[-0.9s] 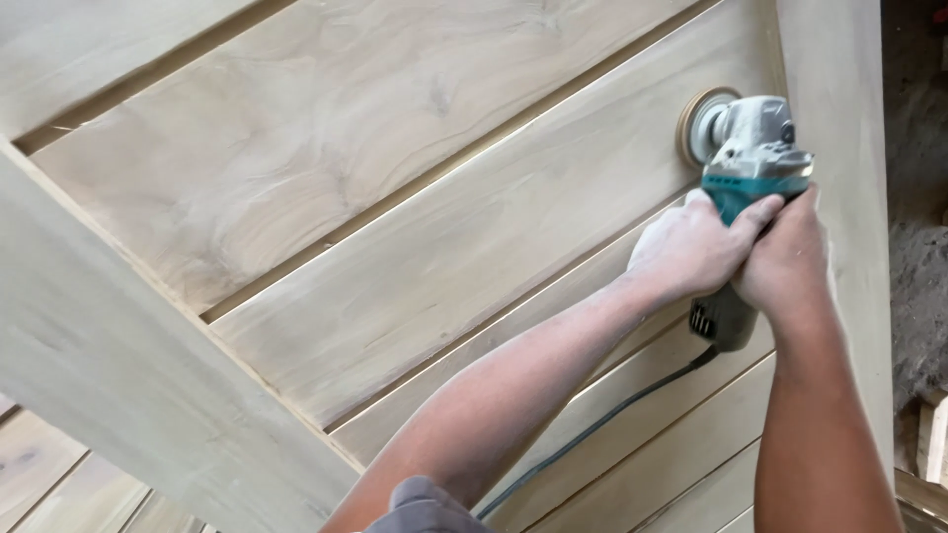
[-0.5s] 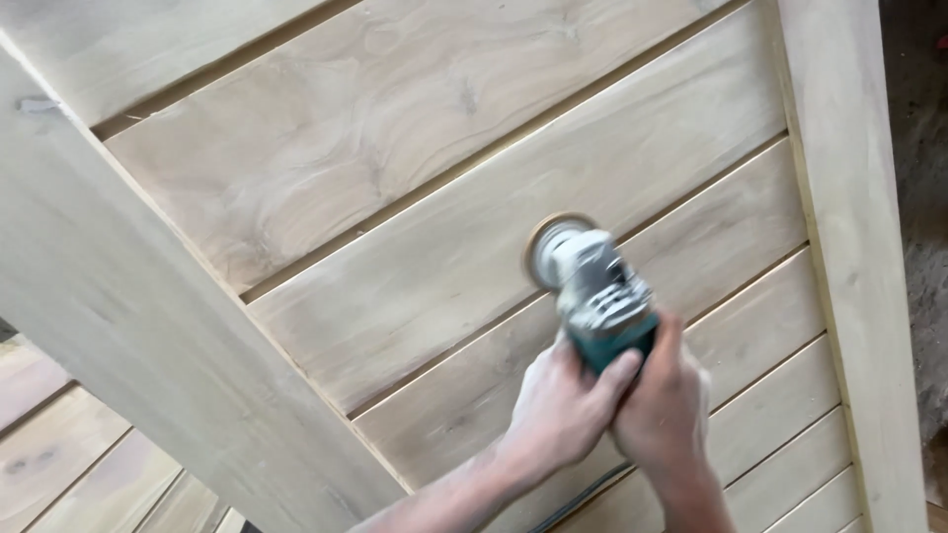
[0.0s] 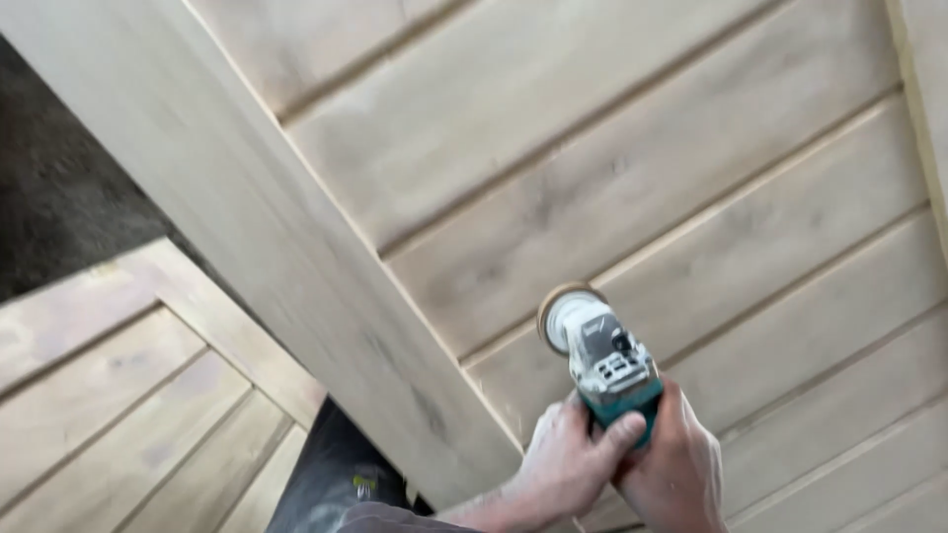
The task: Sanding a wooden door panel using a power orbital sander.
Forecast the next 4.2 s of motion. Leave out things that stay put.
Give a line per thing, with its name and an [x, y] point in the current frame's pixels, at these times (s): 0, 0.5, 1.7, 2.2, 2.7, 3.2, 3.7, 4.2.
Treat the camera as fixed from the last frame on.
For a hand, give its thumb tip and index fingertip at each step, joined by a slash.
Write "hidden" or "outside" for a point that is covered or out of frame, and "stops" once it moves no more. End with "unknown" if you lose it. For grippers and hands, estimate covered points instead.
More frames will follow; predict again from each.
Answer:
teal and silver power sander: [610, 370] [515, 390] [513, 383] [462, 309] [571, 277] [486, 278] [432, 260] [595, 254]
left hand: [642, 423]/[614, 404] [543, 434]/[534, 418] [538, 431]/[530, 411] [485, 358]/[489, 352] [591, 320]/[568, 331] [506, 314]/[505, 324] [460, 289]/[471, 298] [614, 289]/[589, 301]
right hand: [608, 428]/[646, 372] [524, 442]/[554, 397] [525, 436]/[554, 390] [478, 368]/[507, 325] [566, 325]/[607, 306] [505, 329]/[526, 294] [455, 308]/[480, 271] [592, 290]/[625, 279]

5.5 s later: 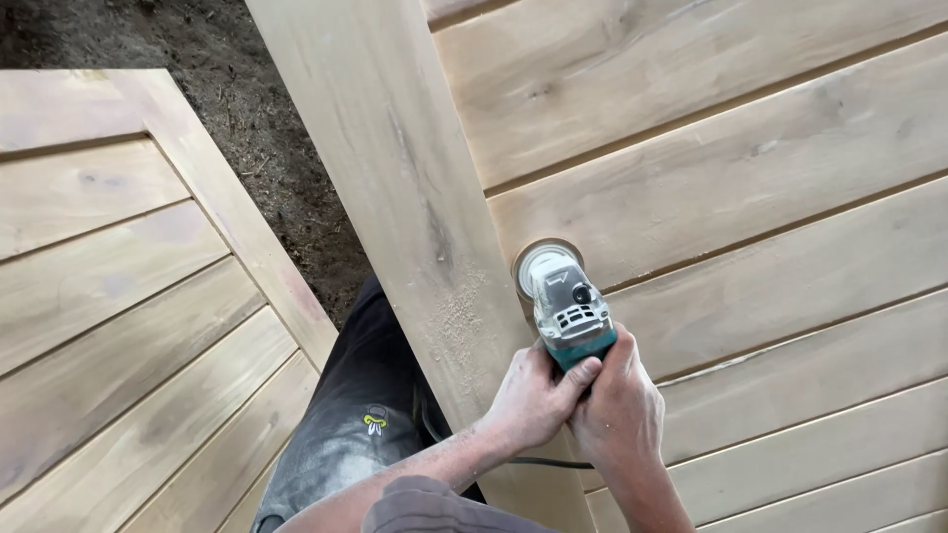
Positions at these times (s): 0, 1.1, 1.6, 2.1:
teal and silver power sander: [569, 314] [719, 302] [598, 319] [646, 308]
left hand: [598, 358]/[582, 347] [748, 347]/[712, 347] [635, 366]/[615, 363] [685, 350]/[657, 350]
right hand: [567, 369]/[609, 329] [703, 352]/[744, 333] [613, 365]/[649, 325] [652, 354]/[692, 316]

